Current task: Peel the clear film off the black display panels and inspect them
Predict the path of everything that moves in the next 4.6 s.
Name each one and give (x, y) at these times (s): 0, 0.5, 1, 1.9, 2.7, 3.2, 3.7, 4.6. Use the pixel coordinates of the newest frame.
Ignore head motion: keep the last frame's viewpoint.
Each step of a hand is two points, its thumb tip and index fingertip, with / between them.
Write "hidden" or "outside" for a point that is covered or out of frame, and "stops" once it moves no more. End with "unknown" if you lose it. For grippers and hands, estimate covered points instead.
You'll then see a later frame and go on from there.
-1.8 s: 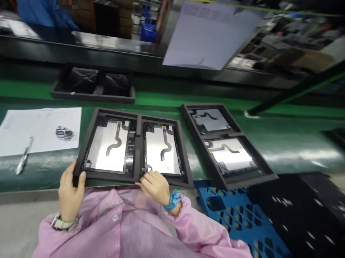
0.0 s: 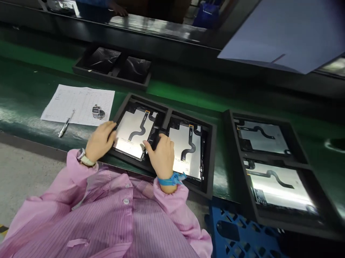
black display panel: (135, 133) (140, 131) (140, 130) (138, 146) (148, 145) (152, 144) (154, 148) (150, 135)
clear protective film: hidden hidden hidden (138, 146) (151, 144) (151, 186) (148, 191) (155, 152)
left hand: (115, 131)/(116, 125) (126, 144)/(126, 135) (129, 142)/(126, 127) unknown
right hand: (145, 140)/(157, 135) (154, 141)/(155, 136) (147, 136)/(155, 133) (168, 134)/(167, 142) (181, 132)/(179, 134) (184, 200)/(186, 203) (193, 218)/(191, 219) (175, 148)/(179, 155)

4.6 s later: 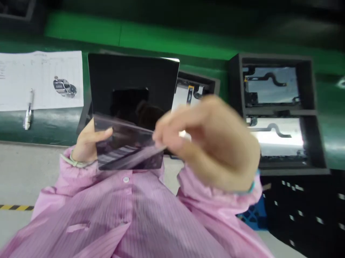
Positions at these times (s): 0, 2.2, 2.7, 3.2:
black display panel: (132, 111) (134, 104) (142, 101) (135, 112)
clear protective film: (129, 143) (150, 101) (164, 99) (143, 98)
right hand: (160, 131)/(167, 142) (180, 122)/(162, 123) (199, 129)/(171, 131) (169, 142)/(157, 142)

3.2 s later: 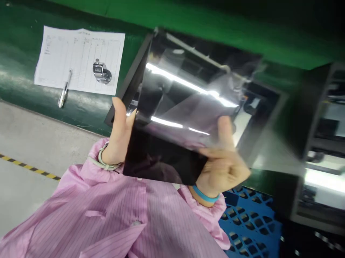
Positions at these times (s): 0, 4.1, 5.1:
black display panel: (183, 111) (212, 104) (186, 94)
clear protective film: (197, 97) (212, 104) (187, 109)
left hand: (121, 88)/(151, 96) (157, 57)/(169, 50) (169, 82)/(174, 79)
right hand: (218, 156)/(199, 152) (251, 128)/(248, 102) (196, 127)/(190, 131)

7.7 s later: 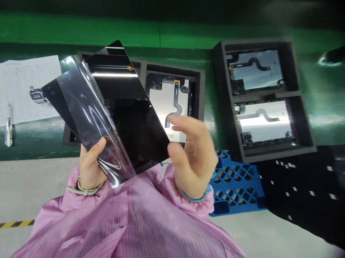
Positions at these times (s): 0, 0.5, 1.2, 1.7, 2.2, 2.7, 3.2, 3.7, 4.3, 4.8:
black display panel: (108, 113) (118, 121) (111, 123) (118, 138) (128, 137) (128, 134) (134, 135) (125, 141) (96, 100) (103, 105)
clear protective film: (92, 118) (92, 124) (108, 124) (116, 146) (147, 170) (167, 169) (161, 168) (130, 159) (96, 103) (103, 105)
left hand: (106, 137)/(98, 129) (102, 150)/(98, 144) (91, 155)/(88, 147) (104, 162)/(100, 151) (105, 181)/(111, 142) (92, 160)/(115, 136) (122, 183)/(119, 156) unknown
right hand: (168, 145)/(163, 124) (169, 129)/(158, 127) (168, 140)/(155, 112) (154, 141)/(142, 139) (174, 138)/(180, 146) (177, 140)/(182, 150) (182, 152)/(184, 160) (158, 128)/(157, 123) (174, 124)/(179, 112) (167, 128)/(169, 114)

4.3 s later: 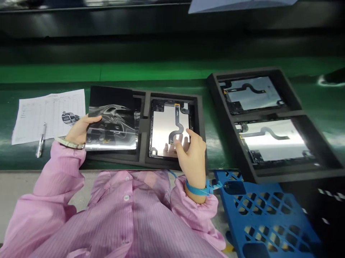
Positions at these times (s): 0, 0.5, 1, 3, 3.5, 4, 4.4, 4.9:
black display panel: (112, 120) (117, 124) hidden (88, 145) stops
black display panel: hidden hidden (117, 125) hidden (113, 163) (126, 157) (122, 145) (132, 140)
clear protective film: hidden hidden hidden hidden (116, 160) (129, 155) (123, 177) (137, 193)
right hand: (178, 141)/(183, 130) (171, 144)/(173, 132) (125, 129)/(128, 121) unknown

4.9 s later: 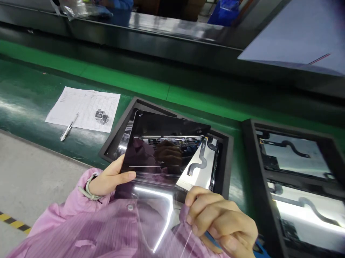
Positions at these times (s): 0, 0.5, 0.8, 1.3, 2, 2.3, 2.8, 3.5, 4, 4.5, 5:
black display panel: (159, 156) (156, 155) (154, 156) (156, 140) (158, 141) (164, 145) (165, 143) (166, 139) (166, 137) (166, 137) (138, 128)
clear protective film: (156, 215) (150, 212) (152, 171) (169, 129) (166, 138) (175, 142) (204, 139) (201, 147) (197, 146) (195, 147) (139, 128)
left hand: (132, 173)/(140, 153) (132, 167)/(134, 151) (133, 163)/(133, 151) (141, 142)/(146, 130) (142, 138)/(149, 130) (134, 128)/(149, 132) (133, 130)/(134, 126) (133, 131)/(142, 127) unknown
right hand: (221, 240)/(215, 241) outside (184, 217)/(197, 194) (181, 135)/(201, 100) (175, 156)/(165, 135) (174, 159)/(165, 150) (193, 163)/(179, 149) (198, 168)/(183, 150) (201, 167)/(185, 153) (202, 171)/(183, 156) (179, 164)/(179, 159)

